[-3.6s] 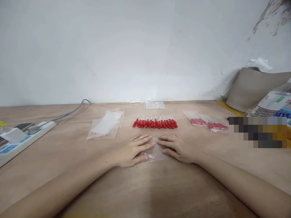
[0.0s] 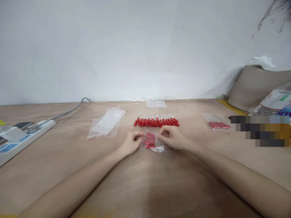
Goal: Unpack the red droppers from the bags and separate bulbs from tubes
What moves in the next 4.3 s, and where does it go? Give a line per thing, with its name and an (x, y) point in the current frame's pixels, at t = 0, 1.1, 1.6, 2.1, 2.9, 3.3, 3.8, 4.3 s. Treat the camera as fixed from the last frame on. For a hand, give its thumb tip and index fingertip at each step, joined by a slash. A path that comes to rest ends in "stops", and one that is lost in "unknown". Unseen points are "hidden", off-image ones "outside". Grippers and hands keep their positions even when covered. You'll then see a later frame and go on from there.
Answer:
bunch of red droppers: hidden (151, 142) (138, 134) (124, 113) (132, 121) stops
left hand: (143, 138)/(148, 137) (149, 145)/(148, 144) (137, 136)/(137, 133) (127, 116)/(125, 114) (136, 128)/(133, 119) (144, 136)/(147, 135) (149, 140)/(147, 136) (150, 139)/(148, 135)
right hand: (157, 136)/(162, 137) (163, 145)/(164, 142) stops

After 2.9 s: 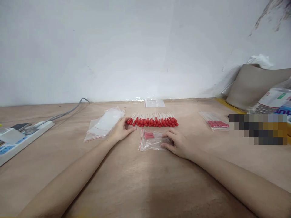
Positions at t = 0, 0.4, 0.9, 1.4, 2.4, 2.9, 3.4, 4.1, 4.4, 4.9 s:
clear zip bag for red droppers: (154, 140) (153, 140) (155, 141) (156, 141) (155, 138) (153, 143) (153, 145) (101, 125) (102, 125) (104, 122)
clear zip bag for red droppers: (215, 121) (215, 121) (215, 121) (215, 121) (215, 121) (215, 121) (219, 123) (207, 150) (171, 154) (162, 150)
small bunch of red droppers: (150, 136) (150, 136) (150, 136) (148, 137) (134, 119) hidden hidden hidden hidden hidden
left hand: (135, 128)/(131, 119) (143, 136)/(146, 135) (148, 139)/(146, 136) (148, 138)/(147, 135) (136, 122)/(136, 118) (146, 144)/(153, 135) (144, 152)/(143, 132) (101, 121)/(99, 118) (99, 120)/(96, 121) (122, 124)/(115, 128)
right hand: (163, 144)/(163, 139) (163, 145)/(160, 136) (163, 145)/(160, 138) (163, 145)/(160, 136) (164, 145)/(160, 137) (163, 148)/(156, 137) (195, 115)/(198, 114) (194, 141)/(187, 134) (164, 141)/(164, 139) (158, 148)/(156, 136)

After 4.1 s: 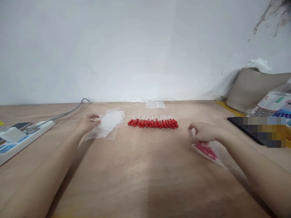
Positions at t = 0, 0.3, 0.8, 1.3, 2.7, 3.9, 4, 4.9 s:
clear zip bag for red droppers: (207, 151) (171, 155) (162, 150) (158, 148) (158, 163) (156, 144) stops
left hand: (102, 122)/(100, 118) (100, 120)/(97, 121) (123, 124)/(116, 128) (152, 146)/(145, 134) (149, 143)/(149, 142) (149, 149)/(151, 141) (148, 144)/(152, 143) (149, 148)/(151, 146)
right hand: (194, 142)/(187, 135) (164, 142)/(164, 140) (159, 149)/(156, 137) (159, 161)/(152, 138) (149, 144)/(149, 148) (162, 144)/(161, 143) stops

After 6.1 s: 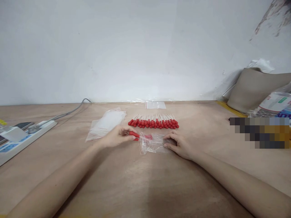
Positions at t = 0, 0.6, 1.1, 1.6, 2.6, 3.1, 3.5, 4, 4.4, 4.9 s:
bunch of red droppers: (135, 135) (127, 113) (132, 116) (134, 115) (134, 121) (132, 121) (134, 121) hidden hidden hidden
small bunch of red droppers: (149, 137) (149, 137) (149, 137) (149, 137) (149, 137) (149, 137) (149, 137) (149, 137) (147, 139) (135, 128)
left hand: (136, 137)/(137, 135) (129, 115)/(130, 112) (134, 118)/(135, 116) (138, 115)/(137, 115) (138, 125)/(141, 118) (134, 123)/(135, 119) (133, 131)/(134, 130) (147, 143)/(149, 134) (147, 142)/(147, 141) (135, 130)/(135, 126)

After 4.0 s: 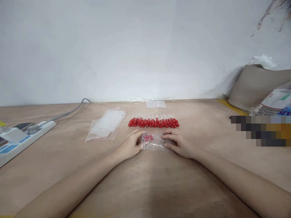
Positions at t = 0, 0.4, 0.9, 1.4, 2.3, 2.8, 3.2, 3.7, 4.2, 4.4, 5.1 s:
clear zip bag for red droppers: (154, 142) (155, 143) (155, 140) (155, 141) (158, 142) (155, 143) (153, 152) (103, 111) (108, 121) (106, 123) (106, 123)
small bunch of red droppers: (149, 137) (147, 139) (134, 128) (141, 106) hidden hidden hidden hidden hidden hidden hidden
left hand: (147, 142)/(149, 134) (147, 141)/(147, 141) (134, 130)/(134, 125) (139, 109)/(143, 105) (151, 142)/(157, 132) (144, 149)/(151, 144) (142, 147)/(142, 137) (99, 117)/(99, 115) (114, 128)/(115, 123) (120, 121)/(120, 119) (134, 125)/(131, 119)
right hand: (165, 145)/(160, 138) (165, 145)/(160, 139) (168, 140)/(162, 136) (168, 142)/(161, 138) (166, 144)/(161, 138) (168, 148)/(162, 135) (168, 145)/(162, 137) (168, 144)/(163, 137) (168, 144)/(163, 137) (169, 144)/(163, 137) (169, 142)/(167, 126)

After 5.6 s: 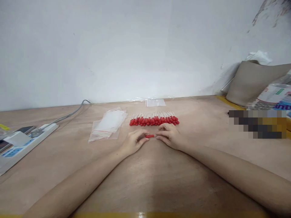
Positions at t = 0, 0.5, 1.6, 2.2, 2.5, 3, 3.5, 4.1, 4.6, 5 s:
red dropper bulb: (150, 136) (152, 137) (153, 141) (149, 140) (135, 133) (133, 131) (132, 131) hidden hidden hidden
clear dropper tube: (156, 136) (156, 137) (156, 142) (155, 141) (162, 134) (167, 132) hidden hidden hidden hidden
dropper with red bulb: hidden hidden hidden hidden hidden hidden hidden (146, 120) (150, 134) (152, 138)
left hand: (148, 138)/(149, 134) (152, 139)/(154, 135) (153, 142)/(152, 142) (149, 141)/(149, 142) (133, 134)/(136, 133) (134, 133)/(134, 130) (136, 131)/(135, 126) (149, 118)/(149, 118) (144, 137)/(147, 133) (150, 143)/(152, 133)
right hand: (158, 138)/(155, 136) (157, 137)/(156, 137) (158, 142)/(158, 143) (160, 142)/(159, 141) (168, 133)/(166, 132) (169, 133)/(167, 133) (164, 140)/(164, 133) (172, 124)/(170, 128) (165, 138)/(161, 129) (159, 140)/(156, 138)

